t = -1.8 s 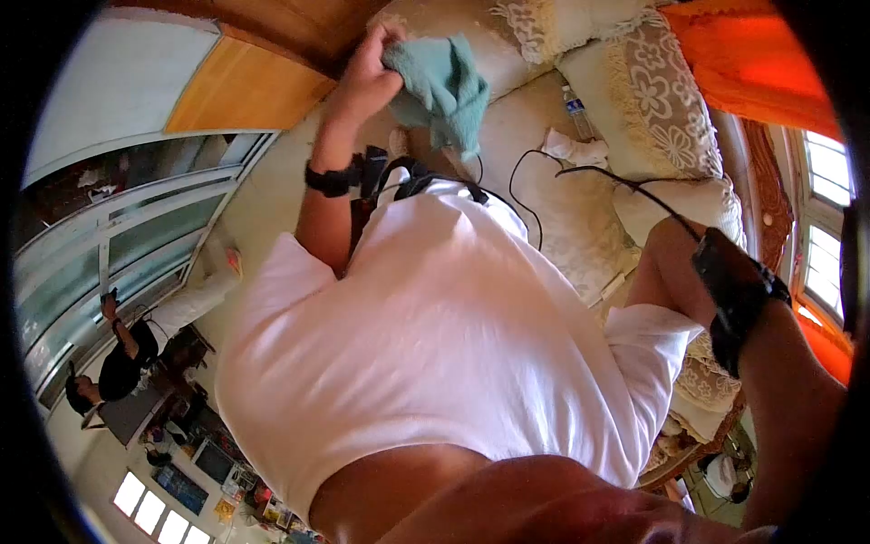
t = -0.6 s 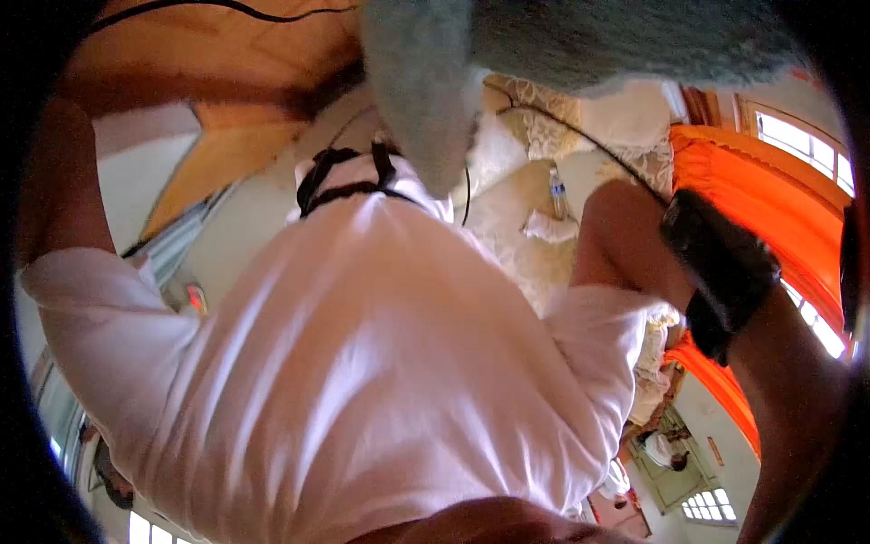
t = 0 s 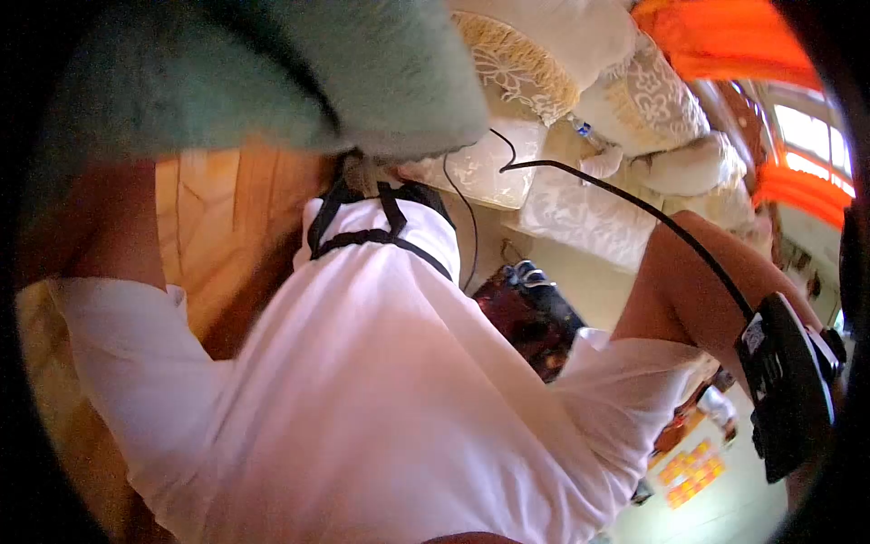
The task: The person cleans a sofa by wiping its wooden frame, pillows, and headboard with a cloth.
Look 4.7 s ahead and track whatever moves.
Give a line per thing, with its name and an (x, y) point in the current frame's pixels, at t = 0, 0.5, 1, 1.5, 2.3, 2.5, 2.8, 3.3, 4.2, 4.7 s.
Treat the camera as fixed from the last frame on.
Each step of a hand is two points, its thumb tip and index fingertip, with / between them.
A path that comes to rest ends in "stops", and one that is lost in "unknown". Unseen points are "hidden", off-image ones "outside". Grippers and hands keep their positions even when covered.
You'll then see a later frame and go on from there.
green cleaning cloth: (272, 75) outside (565, 27) (561, 21) (615, 43) (609, 59) (601, 88) (571, 186) (591, 125) (594, 105)
large cream fringed pillow with tan back: (544, 41) (544, 41) (544, 41) (528, 2) (546, 20) (541, 36) (545, 46) (558, 91) (577, 71) (563, 50)

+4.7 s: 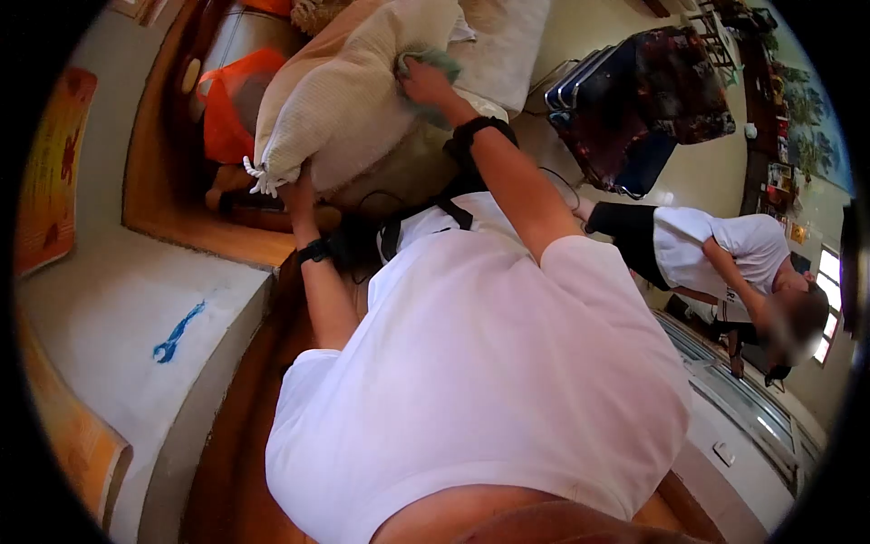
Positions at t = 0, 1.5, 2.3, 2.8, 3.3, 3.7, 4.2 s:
green cleaning cloth: (432, 79) (494, 8) (474, 18) (502, 28) outside (530, 30) (506, 51)
large cream fringed pillow with tan back: (351, 92) (424, 58) (414, 57) (441, 66) (491, 38) (447, 41) (421, 53)
left hand: (312, 154)/(278, 147) (442, 144)/(423, 151) (428, 112)/(414, 132) (476, 135)/(462, 135) (539, 38)/(521, 40) (486, 79)/(480, 93) (477, 203)/(477, 209)
right hand: (400, 76)/(406, 61) outside (455, 5)/outside (485, 8)/outside outside (500, 68)/(497, 63) (453, 87)/(461, 93)

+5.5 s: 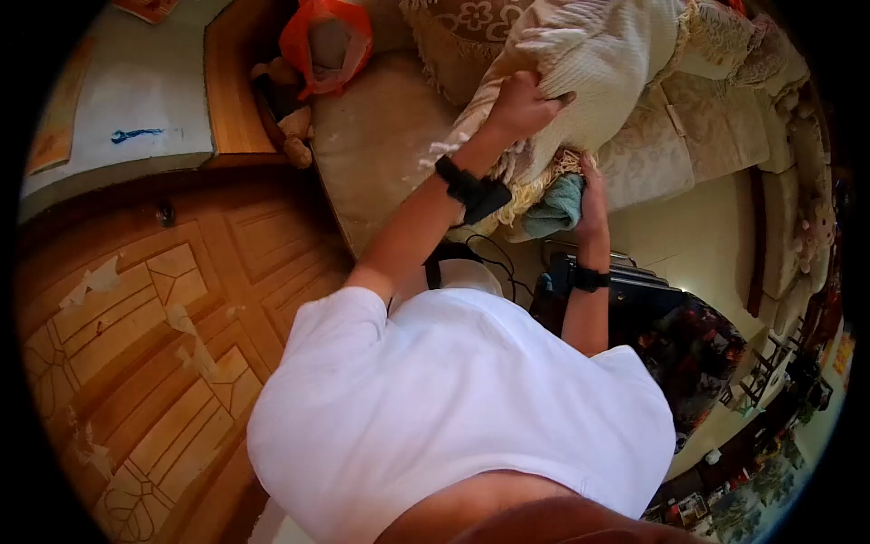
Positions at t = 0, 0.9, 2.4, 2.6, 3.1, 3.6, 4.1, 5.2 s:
green cleaning cloth: (555, 207) (437, 216) (346, 142) (300, 95) (319, 42) outside outside outside
large cream fringed pillow with tan back: (578, 79) (563, 61) stops
left hand: (574, 94)/(562, 83) (437, 241)/(451, 205) (301, 34)/(296, 26) (317, 14)/(310, 5) outside/(321, 1) outside stops
right hand: (587, 152)/(568, 145) (418, 212)/(424, 196) (353, 137)/(372, 131) (304, 87)/(324, 81) (323, 31)/(335, 27) outside outside outside

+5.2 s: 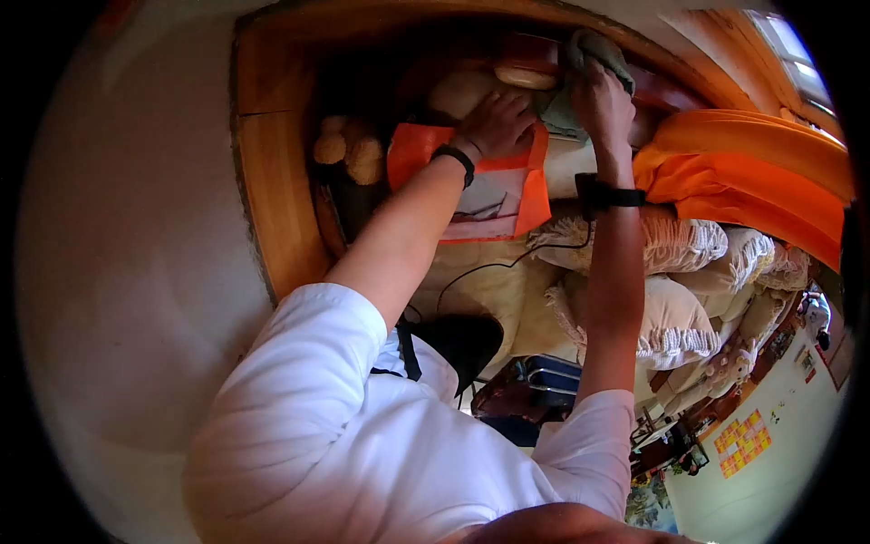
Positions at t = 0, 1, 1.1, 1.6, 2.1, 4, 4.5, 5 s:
green cleaning cloth: (587, 75) (569, 102) (581, 102) (586, 103) (500, 63) hidden (443, 75) (484, 65)
left hand: (530, 131)/(529, 115) (526, 130)/(532, 104) (526, 131)/(528, 104) (571, 121)/(570, 84) (442, 49)/(420, 28) unknown
right hand: (569, 73)/(574, 62) (572, 116)/(579, 93) (568, 119)/(588, 102) (560, 101)/(588, 105) (567, 104)/(595, 102) unknown

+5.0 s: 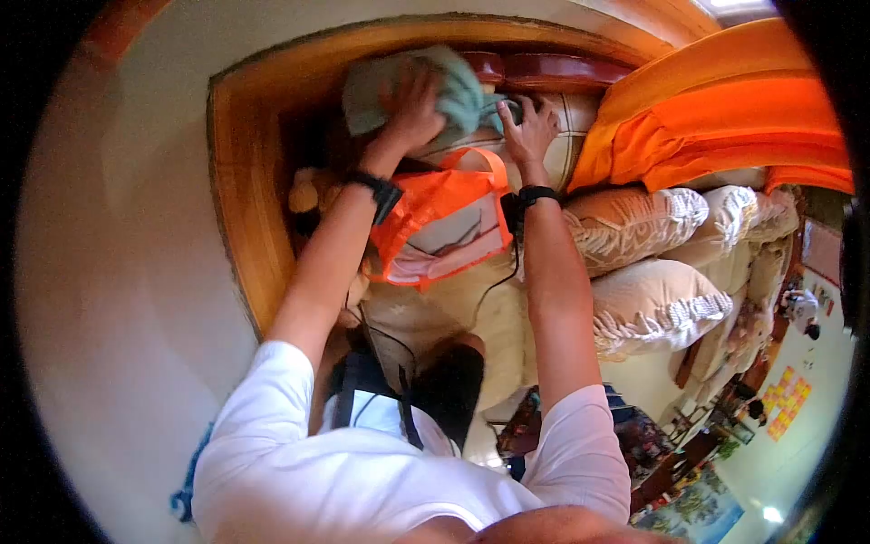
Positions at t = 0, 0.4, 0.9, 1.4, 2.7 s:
green cleaning cloth: (424, 90) (468, 92) (463, 84) (548, 93) (577, 122)
left hand: (435, 110)/(437, 72) (432, 114)/(450, 78) (444, 74)/(443, 51) (438, 63)/(422, 57) (426, 55)/(413, 59)
right hand: (497, 107)/(519, 99) (511, 107)/(524, 92) (496, 100)/(479, 65) (573, 83)/(583, 71) (630, 77)/(638, 82)

